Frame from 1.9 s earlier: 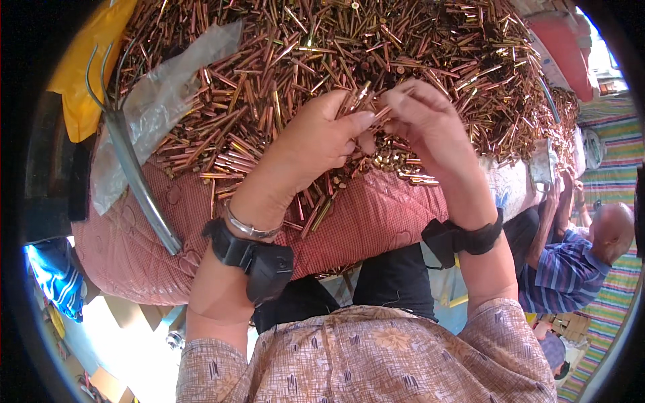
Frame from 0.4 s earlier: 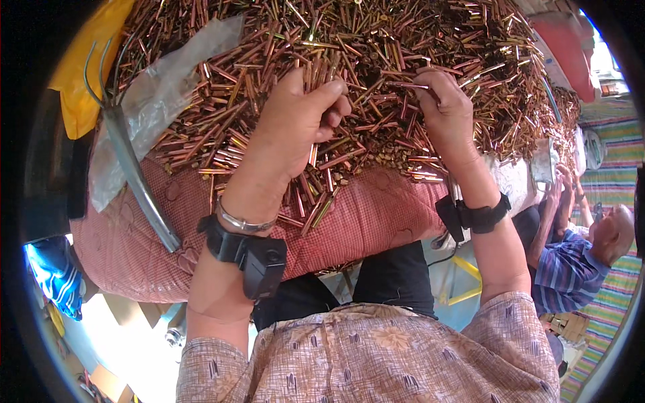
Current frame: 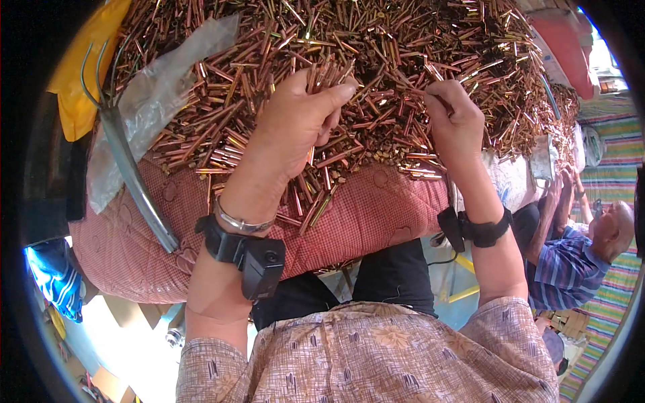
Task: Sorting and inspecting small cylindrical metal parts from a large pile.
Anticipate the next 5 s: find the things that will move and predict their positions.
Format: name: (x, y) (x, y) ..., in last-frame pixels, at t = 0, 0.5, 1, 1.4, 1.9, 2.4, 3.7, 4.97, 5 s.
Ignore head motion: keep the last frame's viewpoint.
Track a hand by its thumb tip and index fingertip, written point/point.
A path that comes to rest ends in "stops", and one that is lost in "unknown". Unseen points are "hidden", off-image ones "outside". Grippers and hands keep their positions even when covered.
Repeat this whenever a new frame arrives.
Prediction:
bundle of copper-colored metal pins: (329, 77) (332, 81) (337, 82) (333, 76) (365, 103) (357, 98) (348, 90) (356, 97) (355, 94)
copper-colored metal pin: (413, 88) (408, 113) (410, 93) (423, 79) (393, 107) (390, 103) hidden hidden hidden
copper-colored metal pin: hidden hidden hidden (435, 73) (425, 83) (425, 76) hidden hidden hidden
copper-colored metal pin: hidden hidden hidden hidden hidden hidden (425, 93) (391, 101) (388, 97)
left hand: (353, 88)/(343, 95) (351, 94)/(346, 98) (358, 94)/(358, 96) (353, 89)/(354, 87) (382, 125)/(379, 112) (377, 117)/(372, 109) (371, 106)/(367, 104) (378, 117)/(374, 109) (376, 116)/(372, 107)
right hand: (431, 98)/(431, 89) (418, 124)/(423, 111) (419, 103)/(426, 93) (438, 88)/(446, 83) (408, 90)/(402, 91) (442, 69)/(428, 69) (429, 92)/(431, 84) (427, 86)/(423, 83) (430, 84)/(426, 82)

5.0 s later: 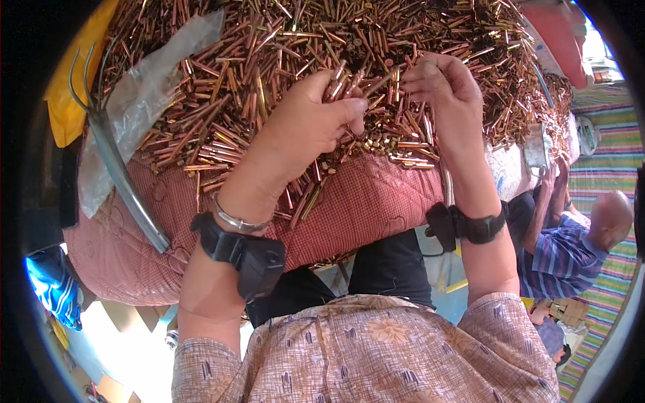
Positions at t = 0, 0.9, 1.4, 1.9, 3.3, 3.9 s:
bundle of copper-colored metal pins: (343, 84) (334, 82) (336, 84) (340, 88) (329, 69) (322, 69)
copper-colored metal pin: hidden (402, 98) (406, 74) (406, 70) hidden hidden
copper-colored metal pin: hidden hidden hidden hidden (375, 95) (355, 101)
left hand: (366, 105)/(360, 97) (357, 97)/(353, 93) (360, 102)/(355, 96) (362, 106)/(358, 101) (347, 83)/(344, 80) (347, 87)/(345, 91)
right hand: (419, 72)/(416, 70) (419, 110)/(421, 103) (431, 62)/(426, 61) (435, 54)/(425, 57) (399, 110)/(402, 107) (369, 101)/(370, 99)

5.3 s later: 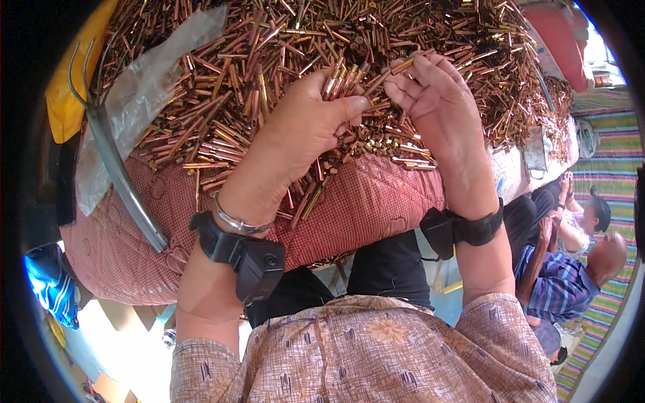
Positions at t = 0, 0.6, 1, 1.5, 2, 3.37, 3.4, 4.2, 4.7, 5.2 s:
bundle of copper-colored metal pins: (343, 82) (346, 81) (334, 74) (329, 68) (318, 62) (339, 76) (339, 76) (330, 71) (298, 53) (289, 51)
copper-colored metal pin: (406, 63) (379, 95) hidden hidden hidden hidden hidden hidden hidden hidden
copper-colored metal pin: hidden hidden hidden hidden hidden (413, 56) (412, 56) (363, 85) hidden hidden
left hand: (371, 98)/(365, 89) (373, 102)/(368, 95) (360, 91)/(355, 93) (355, 83)/(354, 87) (346, 75)/(338, 79) (365, 93)/(356, 88) (366, 94)/(356, 88) (362, 80)/(365, 81) (327, 62)/(332, 58) (317, 61)/(316, 62)
right hand: (427, 60)/(424, 58) (397, 81)/(395, 86) (429, 75)/(428, 68) (421, 74)/(430, 66) (372, 52)/(368, 33) (437, 40)/(427, 38) (436, 40)/(426, 38) (364, 68)/(353, 74) (369, 82)/(368, 67) (371, 101)/(372, 92)

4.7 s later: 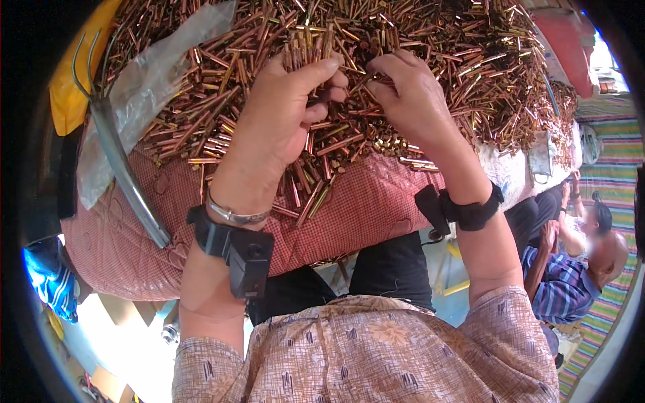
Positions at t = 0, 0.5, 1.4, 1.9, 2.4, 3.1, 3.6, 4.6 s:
bundle of copper-colored metal pins: (308, 49) (300, 47) (339, 65) (329, 61) (339, 70) (338, 67) (319, 55) (332, 60)
copper-colored metal pin: hidden (359, 99) (380, 88) (367, 65) (377, 74) hidden hidden hidden
copper-colored metal pin: hidden hidden hidden hidden (417, 64) (375, 77) hidden hidden
left hand: (338, 60)/(342, 56) (328, 58)/(326, 59) (360, 81)/(354, 81) (354, 81)/(349, 80) (362, 90)/(356, 86) (366, 84)/(365, 85) (350, 75)/(349, 76) (358, 79)/(352, 75)
right hand: (378, 82)/(378, 67) (380, 101)/(382, 92) (407, 70)/(405, 64) (391, 114)/(380, 98) (428, 61)/(424, 55) (393, 68)/(388, 65) (420, 67)/(415, 62) (400, 64)/(399, 65)

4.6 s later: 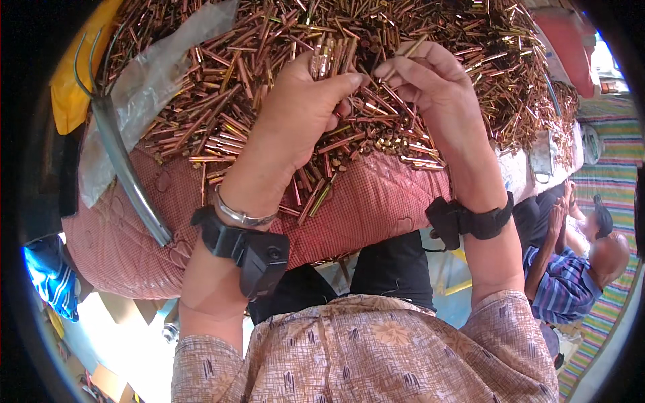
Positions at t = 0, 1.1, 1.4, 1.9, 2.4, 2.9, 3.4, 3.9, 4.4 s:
bundle of copper-colored metal pins: (333, 58) (343, 68) (345, 71) (342, 68) (329, 57) (309, 49) stops
copper-colored metal pin: (403, 59) (382, 67) (385, 71) hidden hidden hidden hidden hidden hidden
copper-colored metal pin: hidden (416, 73) (420, 54) (373, 91) (354, 49) (331, 39) hidden hidden hidden
left hand: (359, 77)/(353, 73) (365, 89)/(361, 88) (369, 93)/(363, 87) (368, 88)/(373, 87) (356, 77)/(356, 73) (341, 62)/(342, 58) (333, 59)/(337, 62) (335, 61)/(335, 62) (339, 65)/(337, 66)
right hand: (401, 62)/(400, 63) (399, 74)/(394, 70) (448, 47)/(439, 45) (391, 69)/(387, 76) (416, 47)/(418, 39) (384, 39)/(390, 27) (403, 63)/(399, 44) (355, 67)/(364, 57) (348, 73)/(356, 66)

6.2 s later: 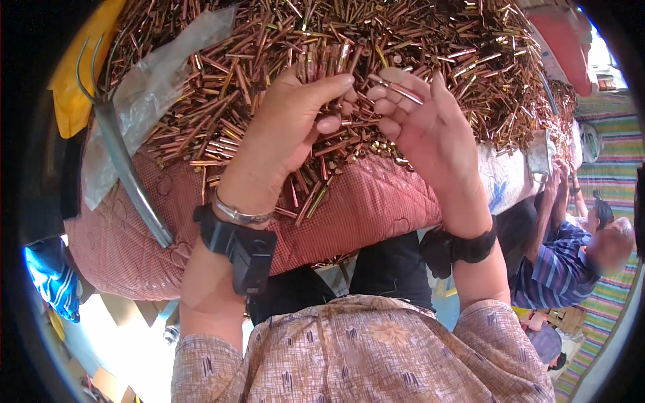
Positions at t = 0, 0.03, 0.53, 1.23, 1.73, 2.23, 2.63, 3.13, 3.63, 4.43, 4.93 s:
bundle of copper-colored metal pins: (322, 62) (324, 63) (334, 162) (345, 242) (324, 243) (293, 248) (277, 245) (279, 222) (277, 206) (279, 205) (295, 215)
copper-colored metal pin: (395, 89) (396, 93) (406, 181) (390, 219) (361, 244) hidden hidden hidden hidden hidden hidden
left hand: (348, 79)/(352, 81) (346, 79)/(351, 80) (359, 187)/(354, 180) (367, 258)/(367, 253) (353, 252)/(356, 234) (322, 256)/(320, 243) (307, 247)/(304, 240) (312, 229)/(305, 221) (312, 210)/(309, 196) (311, 213)/(305, 202) (321, 220)/(322, 210)
right hand: (433, 77)/(388, 76) (436, 79)/(388, 79) (412, 179)/(401, 160) (412, 205)/(407, 197) (370, 233)/(369, 229) (331, 201)/(326, 187) (325, 199)/(328, 187) (357, 179)/(361, 163) (343, 147)/(338, 123) (335, 140)/(335, 127) (348, 223)/(340, 217)

